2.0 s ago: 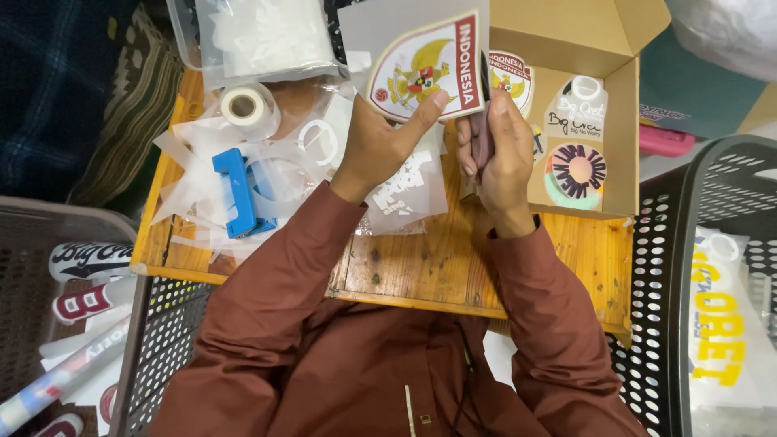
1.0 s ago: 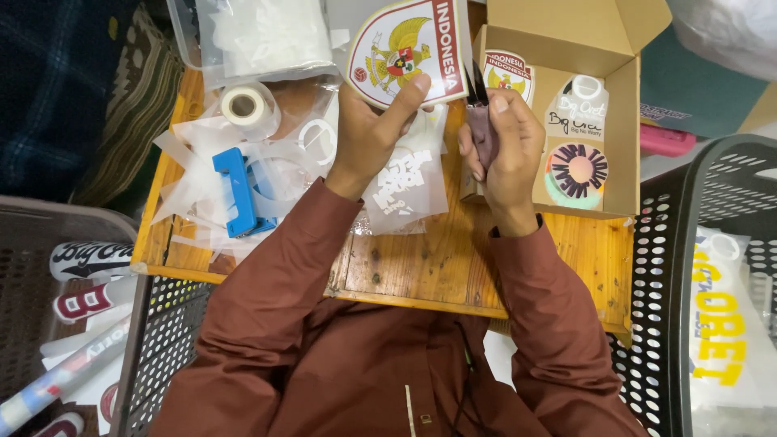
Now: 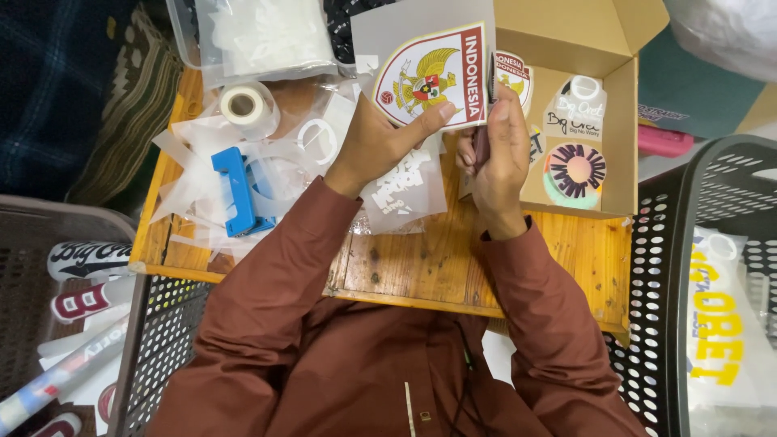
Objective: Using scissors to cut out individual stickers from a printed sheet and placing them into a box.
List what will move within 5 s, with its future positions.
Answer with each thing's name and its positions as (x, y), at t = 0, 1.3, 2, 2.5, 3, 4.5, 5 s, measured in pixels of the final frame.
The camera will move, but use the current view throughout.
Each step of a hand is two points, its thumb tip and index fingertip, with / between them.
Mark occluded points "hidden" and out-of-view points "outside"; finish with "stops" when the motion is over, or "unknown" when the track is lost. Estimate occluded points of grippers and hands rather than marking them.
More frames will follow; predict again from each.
Indonesia shield sticker: (433, 80) (438, 91) (440, 93) (440, 93) (444, 98) (455, 111) (458, 114)
pink-handled snip scissors: (489, 112) (492, 113) (492, 113) (491, 113) (495, 113) (505, 103) (510, 101)
left hand: (453, 108)/(449, 69) (456, 118)/(449, 75) (455, 122)/(448, 77) (455, 123)/(448, 78) (459, 127)/(451, 83) (469, 140)/(467, 103) (471, 145)/(470, 105)
right hand: (500, 107)/(475, 90) (502, 109)/(477, 117) (502, 109)/(476, 114) (499, 109)/(477, 121) (506, 108)/(478, 113) (520, 110)/(483, 102) (524, 104)/(486, 103)

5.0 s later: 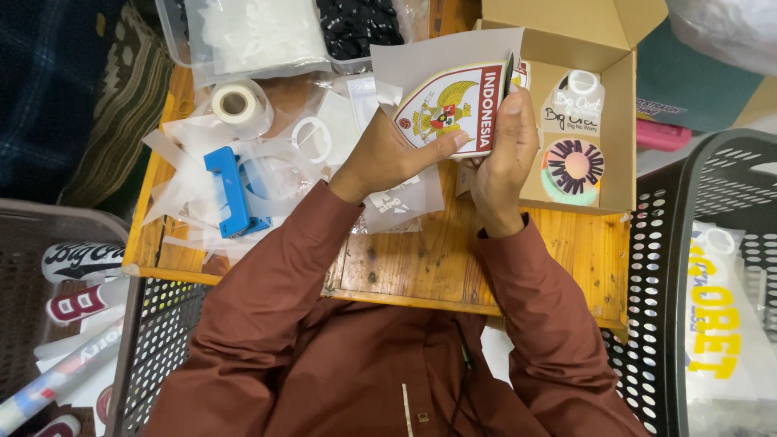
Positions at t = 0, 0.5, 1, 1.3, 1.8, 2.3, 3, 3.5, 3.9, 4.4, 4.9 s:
Indonesia shield sticker: (454, 110) (456, 115) (455, 115) (426, 74) (434, 79) (439, 75) (435, 69) (396, 35) (396, 39) (409, 46) (412, 57)
pink-handled snip scissors: (506, 97) (509, 93) (508, 93) (486, 107) (546, 93) (547, 96) (537, 98) (473, 111) stops
left hand: (467, 142)/(466, 101) (466, 147)/(463, 112) (464, 147)/(463, 112) (445, 104)/(440, 73) (433, 104)/(442, 105) (444, 90)/(440, 70) (448, 99)/(428, 53) (412, 58)/(394, 26) (416, 61)/(395, 32) (441, 86)/(398, 19) (443, 96)/(413, 47)
right hand: (521, 100)/(482, 99) (526, 97)/(489, 102) (521, 98)/(487, 103) (506, 99)/(469, 87) (549, 79)/(529, 100) (493, 85)/(526, 104) (487, 84)/(516, 103) (487, 100)/(456, 104) (482, 96)/(442, 103) (483, 98)/(445, 105) (478, 101)/(467, 133)

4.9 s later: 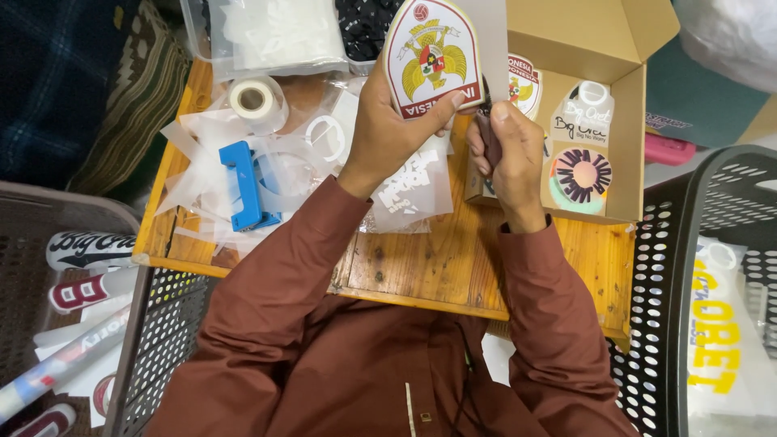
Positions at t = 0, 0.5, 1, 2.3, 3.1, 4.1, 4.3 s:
left hand: (462, 100)/(435, 51) (462, 94)/(444, 69) (461, 97)/(443, 65) (462, 96)/(441, 72) (461, 96)/(441, 72) (461, 98)/(439, 70) (463, 99)/(441, 66)
right hand: (496, 107)/(482, 137) (500, 105)/(479, 129) (500, 105)/(496, 138) (501, 104)/(494, 138) (502, 106)/(491, 135) (502, 105)/(469, 111) (502, 105)/(487, 136)

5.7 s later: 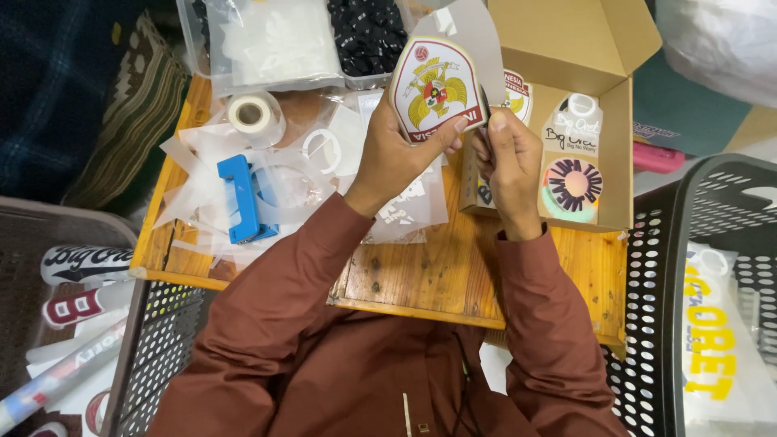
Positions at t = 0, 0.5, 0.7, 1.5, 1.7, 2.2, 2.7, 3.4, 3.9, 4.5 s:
Indonesia shield sticker: (437, 90) (433, 95) (436, 99) (438, 103) (438, 103) (441, 105) (441, 107) (446, 112) (448, 114) (450, 118)
left hand: (463, 125)/(442, 92) (445, 97)/(431, 63) (445, 102)/(419, 50) (447, 108)/(422, 59) (448, 109)/(421, 60) (450, 112)/(426, 64) (452, 114)/(428, 64) (457, 118)/(437, 70) (461, 121)/(441, 72) (461, 125)/(444, 69)

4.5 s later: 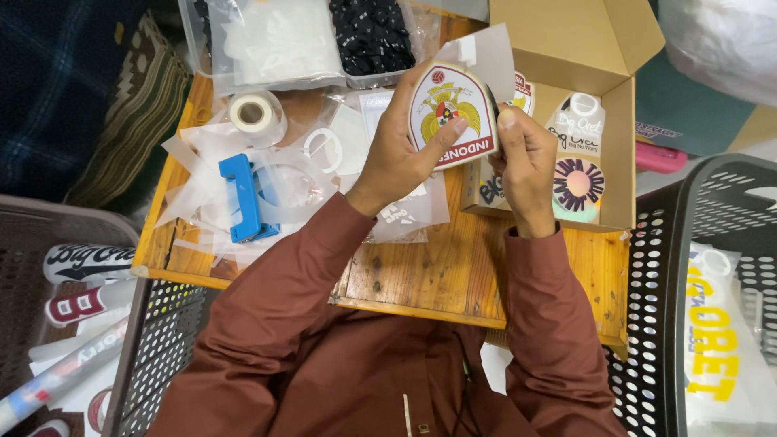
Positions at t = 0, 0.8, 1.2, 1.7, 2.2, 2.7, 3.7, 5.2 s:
Indonesia shield sticker: (452, 115) (451, 117) (452, 120) (453, 123) (452, 127) (454, 132) (454, 135) (459, 138)
left hand: (463, 122)/(446, 66) (462, 123)/(445, 61) (465, 126)/(447, 61) (466, 130)/(451, 67) (467, 133)/(458, 67) (469, 138)/(461, 72) (468, 145)/(467, 77) (467, 121)/(476, 116)
right hand: (506, 115)/(487, 145) (505, 117)/(477, 123) (506, 116)/(480, 130) (507, 118)/(480, 129) (505, 118)/(486, 141) (507, 119)/(483, 132) (504, 119)/(510, 156) (510, 117)/(485, 131)

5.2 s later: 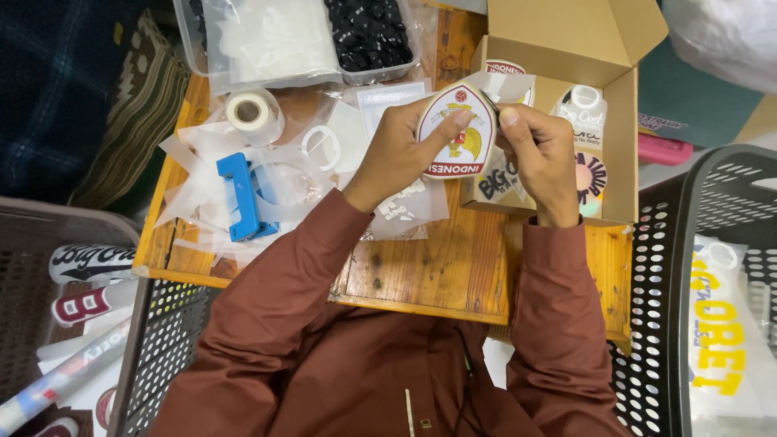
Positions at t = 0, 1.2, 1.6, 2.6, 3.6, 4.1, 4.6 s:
Indonesia shield sticker: (456, 134) (457, 144) (459, 147) (460, 151) (419, 84) (489, 90) (513, 91)
pink-handled snip scissors: (498, 115) (497, 120) (498, 120) (497, 121) (555, 101) (570, 97) (588, 94)
left hand: (464, 116)/(474, 110) (472, 130)/(471, 127) (473, 132)/(473, 132) (474, 139)/(472, 139) (406, 64)/(426, 53) (423, 75)/(446, 64) (416, 91)/(411, 97)
right hand: (508, 111)/(483, 126) (507, 115)/(494, 147) (507, 115)/(488, 139) (504, 116)/(483, 133) (530, 95)/(533, 107) (524, 94)/(548, 93) (551, 80)/(569, 90)

